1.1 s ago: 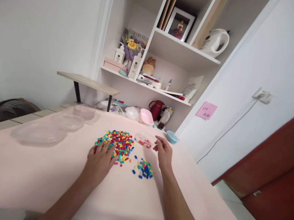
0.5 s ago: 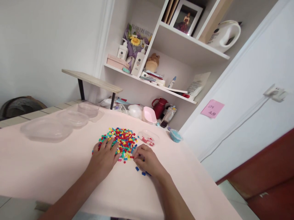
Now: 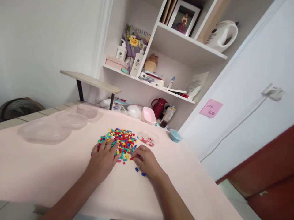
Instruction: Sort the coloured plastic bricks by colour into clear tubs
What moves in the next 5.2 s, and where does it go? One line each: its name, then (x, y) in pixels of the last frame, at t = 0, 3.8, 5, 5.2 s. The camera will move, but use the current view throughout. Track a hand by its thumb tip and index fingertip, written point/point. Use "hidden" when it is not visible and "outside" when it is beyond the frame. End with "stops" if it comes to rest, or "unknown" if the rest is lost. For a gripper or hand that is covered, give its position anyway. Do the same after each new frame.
left hand: (117, 153)/(118, 145) (102, 135)/(104, 129) (105, 137)/(106, 135) (105, 138)/(106, 136)
right hand: (136, 159)/(132, 159) (140, 152)/(140, 147) (134, 153)/(132, 153) (138, 147)/(136, 148)

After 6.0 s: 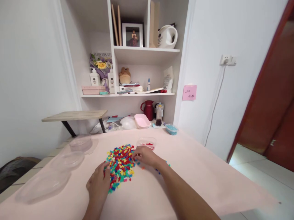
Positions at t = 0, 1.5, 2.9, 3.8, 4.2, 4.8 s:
small red brick: hidden hidden hidden hidden (135, 167) (135, 158)
left hand: (105, 166)/(109, 164) (109, 167)/(113, 167) (109, 169)/(113, 168) (109, 171)/(115, 169) (109, 171)/(115, 170) (94, 168)/(102, 165)
right hand: (136, 157)/(132, 159) (141, 160)/(137, 163) (151, 136)/(150, 136) (138, 168)/(134, 168) (137, 167)/(137, 168) (136, 158)/(137, 159)

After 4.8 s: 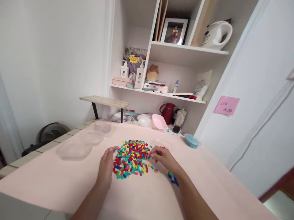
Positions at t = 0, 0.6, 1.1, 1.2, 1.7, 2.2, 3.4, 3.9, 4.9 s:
left hand: (112, 149)/(118, 149) (116, 150)/(120, 151) (116, 151)/(120, 151) (116, 151)/(120, 151) (117, 151)/(120, 152) (118, 151)/(121, 152) (118, 151)/(121, 152) (119, 150)/(122, 153) (121, 149)/(122, 154)
right hand: (151, 154)/(152, 156) (172, 141)/(171, 138) (146, 164)/(145, 163) (143, 173)/(142, 165) (152, 162)/(148, 159) (159, 167)/(154, 165) (156, 157)/(156, 159) (155, 171)/(154, 170) (153, 162)/(149, 163)

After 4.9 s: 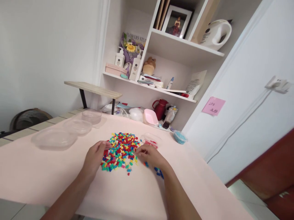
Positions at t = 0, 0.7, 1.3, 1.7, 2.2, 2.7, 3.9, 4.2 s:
small red brick: hidden hidden hidden hidden hidden (138, 158) (145, 149) (156, 136)
right hand: (141, 154)/(137, 155) (141, 157)/(136, 157) (142, 151)/(140, 152) (159, 136)/(157, 134) (138, 157)/(130, 159) (143, 157)/(138, 156) (146, 150)/(145, 150) (159, 137)/(158, 135)

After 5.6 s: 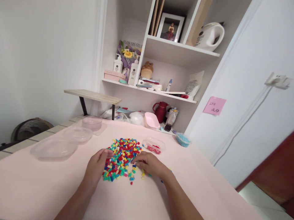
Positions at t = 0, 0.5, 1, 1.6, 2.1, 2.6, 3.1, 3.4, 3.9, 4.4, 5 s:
small red brick: (131, 183) (131, 183) (131, 183) (131, 183) (131, 183) (157, 139) hidden hidden hidden hidden hidden
right hand: (140, 164)/(134, 164) (146, 164)/(142, 163) (146, 159)/(144, 158) (145, 154)/(142, 155) (131, 185)/(128, 184) (158, 140)/(156, 138) (134, 162)/(129, 159) (139, 162)/(133, 166) (124, 183)/(124, 173) (136, 163)/(126, 161) (139, 163)/(132, 163)

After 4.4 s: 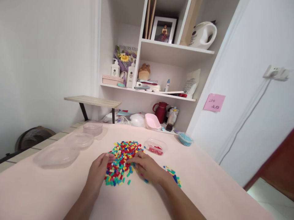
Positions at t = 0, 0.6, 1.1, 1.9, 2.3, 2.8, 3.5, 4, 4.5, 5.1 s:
small red brick: hidden hidden (139, 166) (147, 157) hidden hidden hidden hidden hidden hidden
right hand: (138, 166)/(128, 164) (141, 165)/(134, 166) (144, 166)/(138, 167) (151, 156)/(147, 158) (164, 140)/(161, 138) (138, 167)/(132, 166) (148, 149)/(145, 151) (152, 148)/(148, 148) (139, 169)/(137, 170) (161, 141)/(159, 139)

